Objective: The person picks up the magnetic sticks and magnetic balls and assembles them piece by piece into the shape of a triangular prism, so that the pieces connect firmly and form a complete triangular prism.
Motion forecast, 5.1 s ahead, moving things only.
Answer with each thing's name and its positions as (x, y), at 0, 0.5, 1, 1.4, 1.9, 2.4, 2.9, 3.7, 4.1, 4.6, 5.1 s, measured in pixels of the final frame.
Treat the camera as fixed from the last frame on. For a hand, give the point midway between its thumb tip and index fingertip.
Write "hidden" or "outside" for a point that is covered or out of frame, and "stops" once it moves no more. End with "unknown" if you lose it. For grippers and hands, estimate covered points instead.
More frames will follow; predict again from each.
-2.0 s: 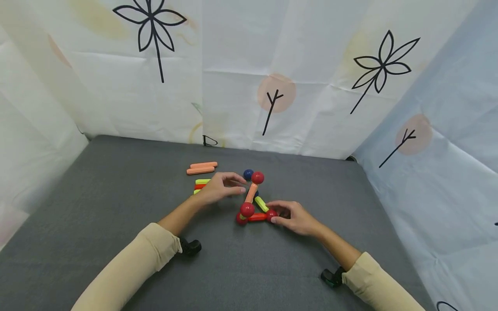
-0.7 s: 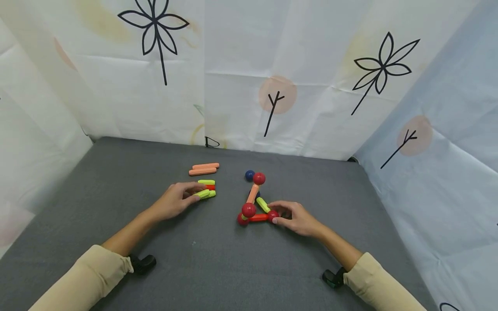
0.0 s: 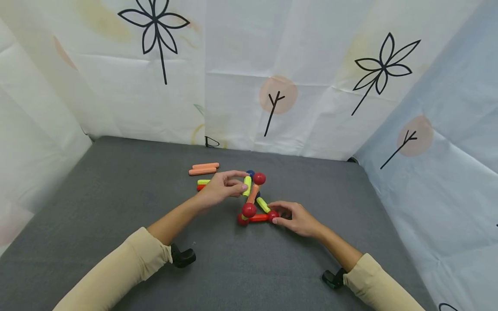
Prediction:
magnetic stick-and-ball structure: (257, 205) (257, 205) (256, 203) (256, 203) (256, 204) (262, 201) (265, 198) stops
short yellow-green magnetic stick: (247, 186) (253, 190) (253, 188) (253, 189) (253, 190) (264, 184) (268, 181) stops
short yellow-green magnetic stick: (207, 196) (207, 196) (207, 196) (207, 196) (207, 196) (207, 196) (207, 196) (208, 198) (208, 199) (229, 202) (266, 212)
left hand: (246, 183) (250, 186) (251, 186) (245, 187) (242, 215) (241, 203) (244, 198) (223, 194) (208, 199) (230, 201) (265, 210)
right hand: (269, 214) (270, 214) (270, 214) (270, 214) (269, 219) (271, 225) (279, 197) (276, 201) stops

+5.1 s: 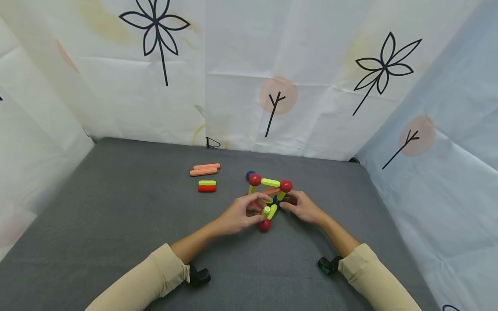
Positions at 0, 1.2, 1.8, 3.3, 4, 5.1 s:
blue magnetic ball: (250, 175) (250, 175) (251, 174) (273, 208) stops
left hand: (266, 211) (240, 193) (250, 173) (273, 211) (231, 166) (205, 168)

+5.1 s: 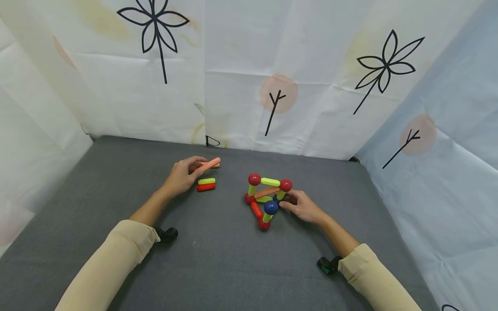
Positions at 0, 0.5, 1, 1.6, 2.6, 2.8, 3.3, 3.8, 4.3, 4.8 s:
long peach magnetic stick: (209, 164) (231, 181) (257, 202) (260, 203) stops
short red magnetic stick: (206, 187) (206, 187) (206, 187) (206, 187) (206, 187) (206, 187) (206, 187) (207, 189) (240, 195) (258, 196)
left hand: (204, 167) (232, 183) (258, 205) (260, 201) (256, 188) (246, 186) (205, 183) (207, 189) (238, 195) (252, 192)

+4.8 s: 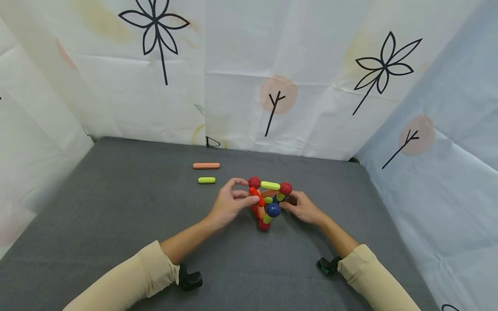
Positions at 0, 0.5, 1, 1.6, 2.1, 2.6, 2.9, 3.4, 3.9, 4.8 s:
magnetic stick-and-ball structure: (267, 200) (267, 200) (266, 199) (264, 198) (262, 193) stops
short yellow-green magnetic stick: (268, 219) (268, 219) (266, 218) (255, 215) (246, 201) (244, 194) stops
blue magnetic ball: (273, 210) (274, 210) (272, 209) (259, 206) (249, 191) (247, 185) stops
long peach magnetic stick: (261, 212) (261, 211) (260, 207) hidden hidden hidden hidden hidden hidden (258, 184)
short red magnetic stick: (258, 196) (262, 197) (263, 194) (257, 191) (259, 180) stops
long peach magnetic stick: (206, 166) (206, 166) (206, 166) (206, 166) (206, 166) (206, 166) (206, 166) (207, 166) (204, 159) (250, 203)
left hand: (252, 192) (254, 183) (252, 185) (251, 208) (244, 196) (237, 186) (213, 161) (202, 163) (199, 161) (251, 204)
right hand: (277, 203) (277, 203) (278, 203) (274, 208) (274, 212) (270, 212) stops

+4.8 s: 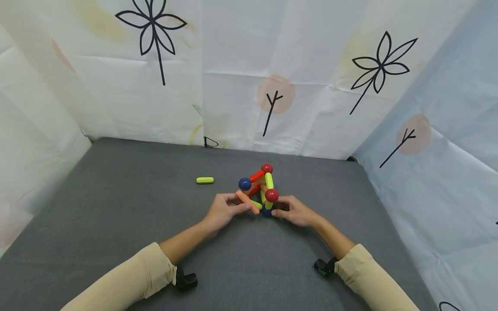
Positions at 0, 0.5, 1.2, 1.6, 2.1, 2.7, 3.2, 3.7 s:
long peach magnetic stick: (247, 202) (254, 199) (256, 196) (257, 198) stops
short yellow-green magnetic stick: (205, 180) (205, 180) (205, 180) (205, 180) (205, 180) (222, 170) (257, 188) (260, 188)
left hand: (249, 203) (254, 201) (256, 198) (238, 201) (202, 175) (218, 167) (257, 187) (258, 186)

